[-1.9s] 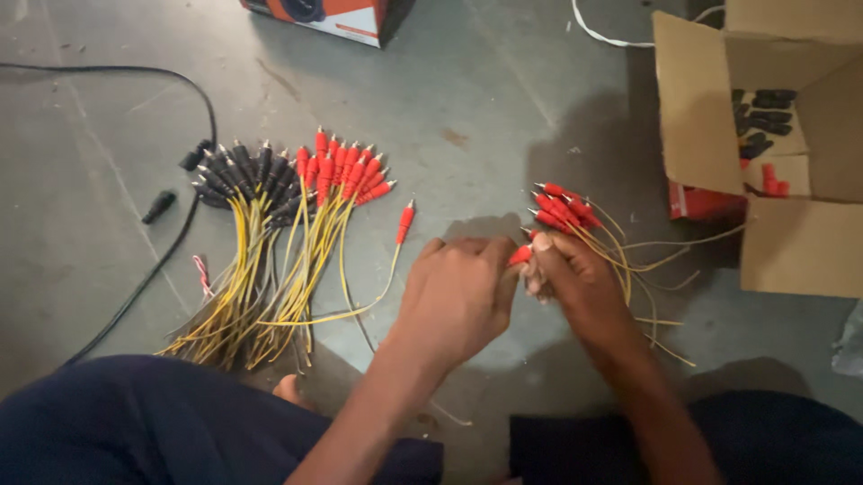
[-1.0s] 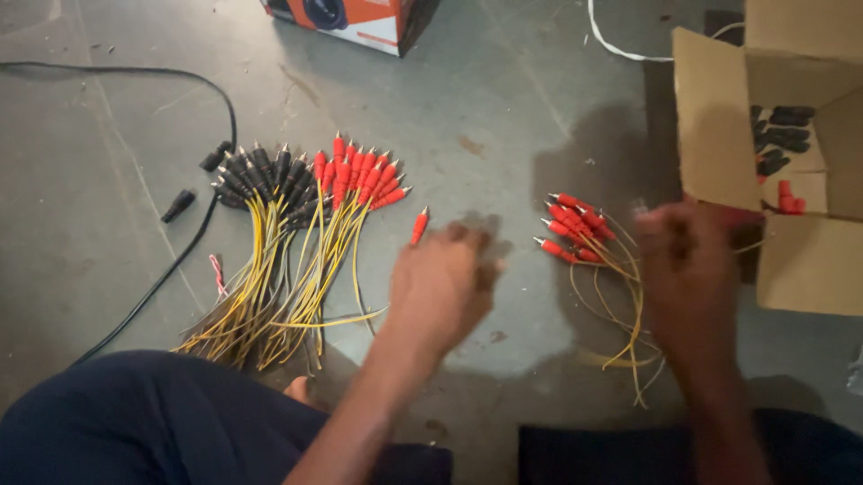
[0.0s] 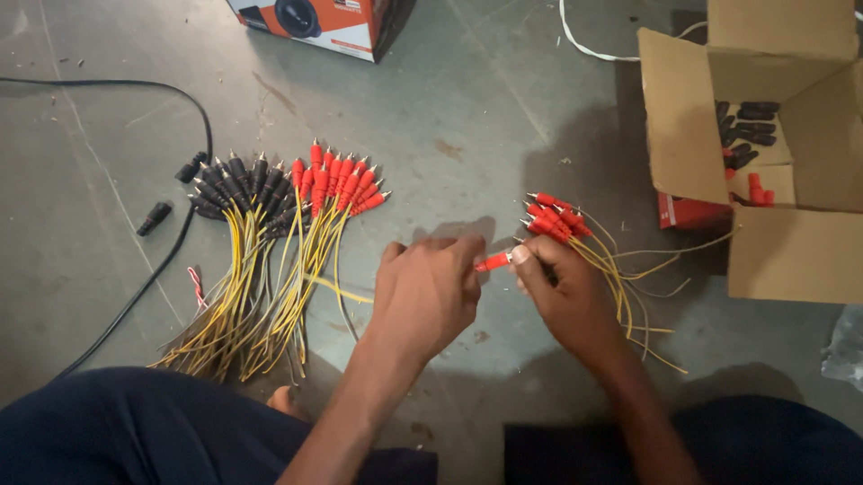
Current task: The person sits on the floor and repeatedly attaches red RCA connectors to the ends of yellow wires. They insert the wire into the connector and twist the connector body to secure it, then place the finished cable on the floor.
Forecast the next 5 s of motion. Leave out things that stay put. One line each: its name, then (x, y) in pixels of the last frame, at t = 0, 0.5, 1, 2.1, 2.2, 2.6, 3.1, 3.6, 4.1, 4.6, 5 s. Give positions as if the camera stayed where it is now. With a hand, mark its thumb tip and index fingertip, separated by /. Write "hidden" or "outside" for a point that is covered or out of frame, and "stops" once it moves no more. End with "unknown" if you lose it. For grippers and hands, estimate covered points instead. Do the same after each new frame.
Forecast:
yellow wire with red RCA connector: (495, 261) (515, 261) (514, 260) (500, 266) (496, 267) (486, 262) (500, 257) (504, 259) (519, 264) stops
left hand: (468, 272)/(473, 258) (501, 267)/(495, 260) (513, 257)/(493, 279) (494, 240)/(484, 294) (494, 242)/(484, 297) (507, 263)/(505, 242) (496, 256)/(500, 246) (498, 271)/(511, 237) (502, 271)/(514, 254) (504, 274)/(515, 257) (508, 276)/(515, 261)
right hand: (517, 253)/(523, 277) (532, 246)/(537, 279) (537, 243)/(537, 276) (536, 249)/(535, 280) (547, 242)/(548, 274) (549, 239)/(543, 268) (556, 236)/(551, 270) (542, 243)/(545, 279) (539, 240)/(546, 292) (537, 248)/(545, 284) (543, 244)/(545, 282)

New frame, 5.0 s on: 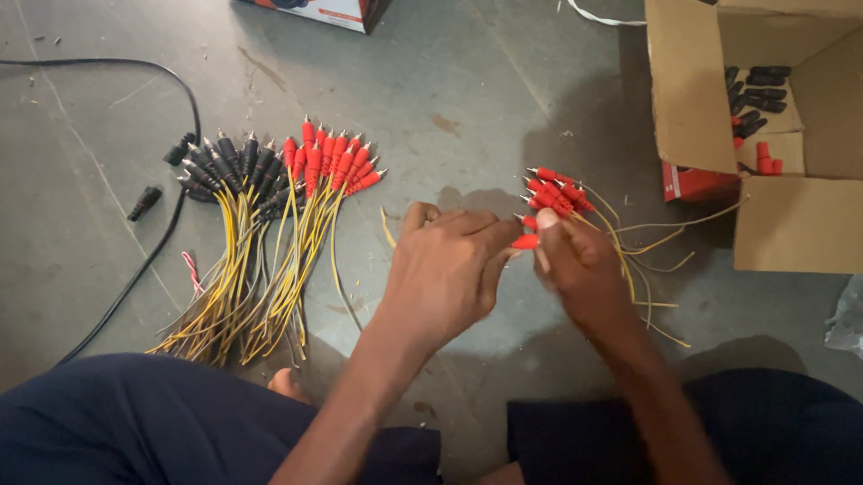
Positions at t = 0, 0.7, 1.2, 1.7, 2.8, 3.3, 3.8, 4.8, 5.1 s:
yellow wire with red RCA connector: (525, 242) (521, 240) (525, 241) (524, 238) (527, 219) (535, 225) (534, 225) hidden hidden
yellow wire with red RCA connector: (343, 167) (343, 167) (343, 167) (343, 167) (343, 167) (343, 167) (343, 167) (507, 241) (513, 241)
left hand: (508, 253)/(515, 237) (506, 248)/(513, 233) (505, 250)/(515, 235) (506, 251)/(510, 237) (512, 203)/(514, 210) (486, 201)/(492, 209) (340, 200)/(322, 173) (494, 250)/(490, 239) (494, 243)/(487, 265)
right hand: (543, 219)/(546, 259) (547, 227)/(548, 258) (542, 224)/(542, 247) (548, 219)/(531, 225) (529, 237)/(530, 218) (557, 227)/(555, 221) (556, 229)/(560, 209) (525, 223)/(523, 255) (533, 221)/(536, 252)

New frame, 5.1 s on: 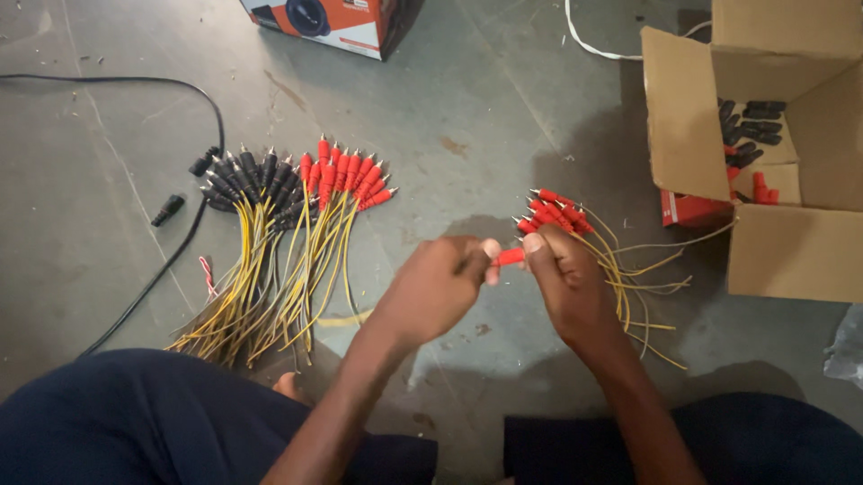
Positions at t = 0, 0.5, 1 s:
left hand: (493, 257)/(486, 278) (501, 247)/(489, 283) (499, 236)/(483, 283)

